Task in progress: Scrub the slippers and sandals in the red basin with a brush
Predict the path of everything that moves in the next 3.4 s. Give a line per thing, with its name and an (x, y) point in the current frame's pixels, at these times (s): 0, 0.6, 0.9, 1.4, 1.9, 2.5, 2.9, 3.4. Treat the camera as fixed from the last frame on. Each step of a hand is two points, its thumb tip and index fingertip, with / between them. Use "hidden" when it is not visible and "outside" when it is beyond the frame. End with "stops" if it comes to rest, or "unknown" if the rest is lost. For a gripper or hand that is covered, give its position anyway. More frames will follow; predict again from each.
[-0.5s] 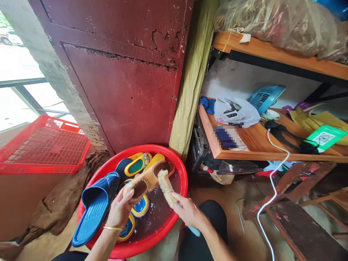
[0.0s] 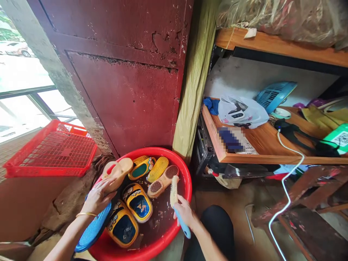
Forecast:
scrub brush with blue handle: (177, 204) (180, 204) (180, 204) (180, 201) (165, 193) (159, 193) (156, 193) (151, 190)
tan sandal with brown tread: (113, 178) (123, 176) (127, 177) stops
tan sandal with brown tread: (163, 181) (163, 181) (163, 181) (176, 177) (150, 197) (146, 200) (147, 202) (145, 203)
left hand: (118, 188)/(116, 180) (125, 192)/(125, 187) (145, 184)/(145, 177) (163, 192)/(157, 179) (140, 215)/(133, 193) (143, 217)/(139, 201) stops
right hand: (174, 204)/(171, 200) (176, 200)/(174, 199) (178, 199)/(176, 197) (177, 200)/(175, 197) (168, 209)/(163, 195) unknown

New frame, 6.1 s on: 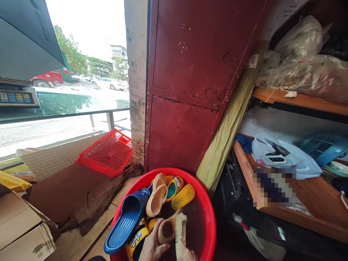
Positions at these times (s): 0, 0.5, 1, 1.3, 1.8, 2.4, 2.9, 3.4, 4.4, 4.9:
scrub brush with blue handle: (181, 236) (180, 229) (186, 231) (193, 232) (169, 245) (193, 237) outside (170, 249) (183, 231) (186, 218)
tan sandal with brown tread: (170, 228) (171, 228) (174, 231) (175, 231) (175, 226) (174, 231) (177, 239) (177, 228) (169, 230) (165, 225)
left hand: (165, 247)/(165, 220) (169, 247)/(167, 222) (171, 249)/(168, 224) (167, 245)/(163, 220) (170, 241)/(166, 222) (168, 243)/(163, 226) (169, 256)/(169, 239) (167, 248)/(165, 232) (160, 229)/(158, 226) (154, 224)/(157, 225)
right hand: (173, 253)/(175, 238) (179, 244)/(176, 230) (186, 247)/(183, 232) (192, 244)/(190, 230) outside/(169, 252) (195, 260)/(191, 238) outside/(175, 260) outside/(174, 255) (183, 258)/(182, 232) (186, 247)/(184, 223)

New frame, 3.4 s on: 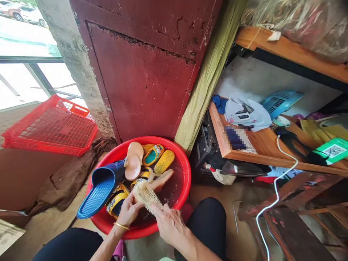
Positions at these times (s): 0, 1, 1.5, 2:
scrub brush with blue handle: (151, 200) (163, 185) (164, 175) (176, 177)
tan sandal with brown tread: (156, 185) (149, 188) (145, 185) (151, 181)
left hand: (147, 201)/(145, 190) (140, 189)/(138, 187) (134, 187)/(137, 186) (140, 188)/(140, 183)
right hand: (162, 218)/(155, 203) (163, 202)/(162, 186) (166, 195)/(163, 180) (174, 180)/(175, 170)

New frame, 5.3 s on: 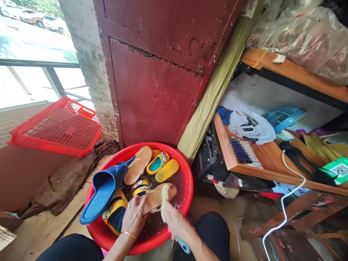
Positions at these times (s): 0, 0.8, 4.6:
tan sandal with brown tread: (157, 197) (155, 192) (151, 187)
left hand: (144, 209)/(146, 197) (148, 210)/(155, 194) (139, 194)/(144, 200)

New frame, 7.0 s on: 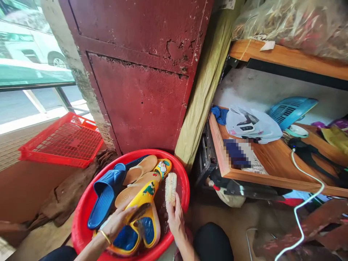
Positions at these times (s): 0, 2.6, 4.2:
scrub brush with blue handle: (171, 194) (159, 185) (164, 180)
small yellow clog with green cartoon: (141, 199) (143, 203) (140, 208)
right hand: (170, 204)/(172, 194) (161, 193)/(162, 186) (164, 191)/(163, 183)

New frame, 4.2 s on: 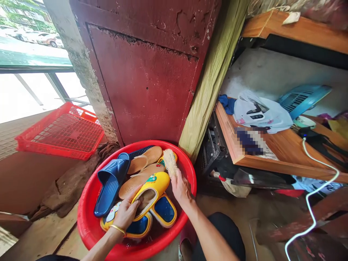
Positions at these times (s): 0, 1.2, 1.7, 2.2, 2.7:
scrub brush with blue handle: (172, 167) (141, 189) (128, 203) (165, 179) (163, 184)
right hand: (172, 177)/(171, 170) (152, 201)/(150, 190) (145, 212)/(144, 202) (168, 187)/(169, 183) (165, 191)/(166, 190)

